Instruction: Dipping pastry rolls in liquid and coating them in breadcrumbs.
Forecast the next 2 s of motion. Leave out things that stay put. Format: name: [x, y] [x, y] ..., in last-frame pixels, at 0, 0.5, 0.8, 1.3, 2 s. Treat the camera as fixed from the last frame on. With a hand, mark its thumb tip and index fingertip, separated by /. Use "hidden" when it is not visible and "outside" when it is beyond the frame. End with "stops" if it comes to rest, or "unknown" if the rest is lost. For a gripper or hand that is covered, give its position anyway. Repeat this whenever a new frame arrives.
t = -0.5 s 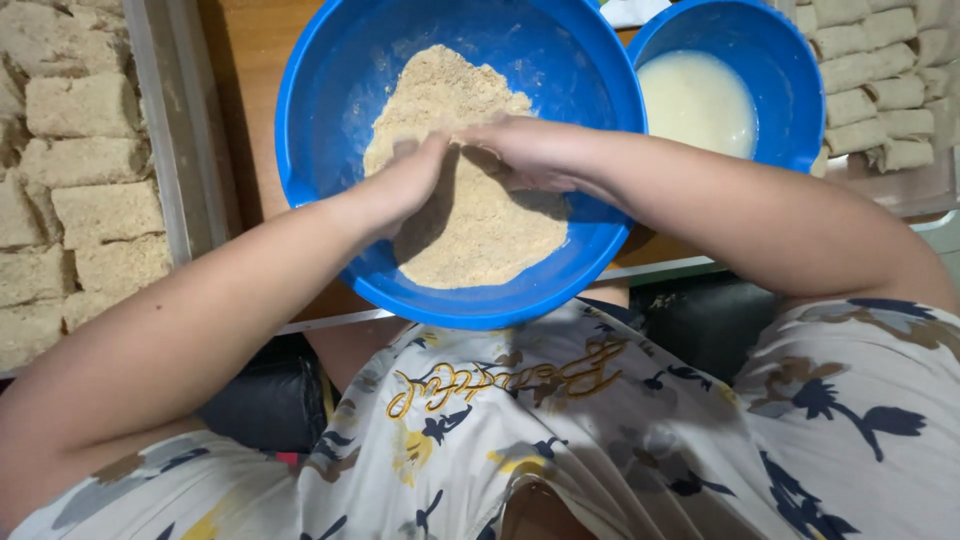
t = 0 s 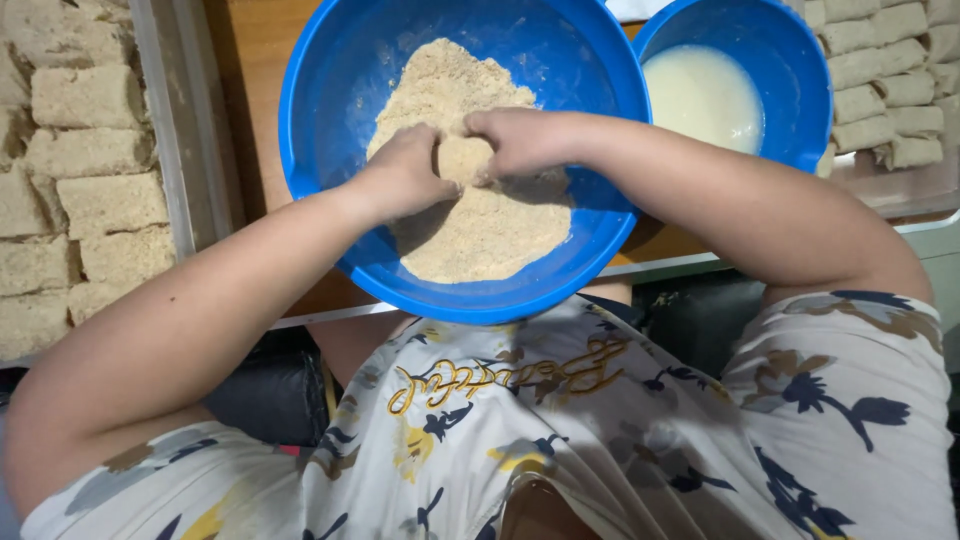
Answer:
breadcrumb-coated pastry roll: [463, 159] [448, 160] [440, 179] [447, 208] [443, 207]
left hand: [458, 193]/[438, 145] [435, 188]/[419, 148] [437, 209]/[417, 151] [433, 250]/[416, 200] [435, 241]/[422, 191]
right hand: [480, 182]/[459, 134] [462, 190]/[456, 140] [456, 209]/[436, 160] [458, 227]/[439, 185] [460, 234]/[443, 191]

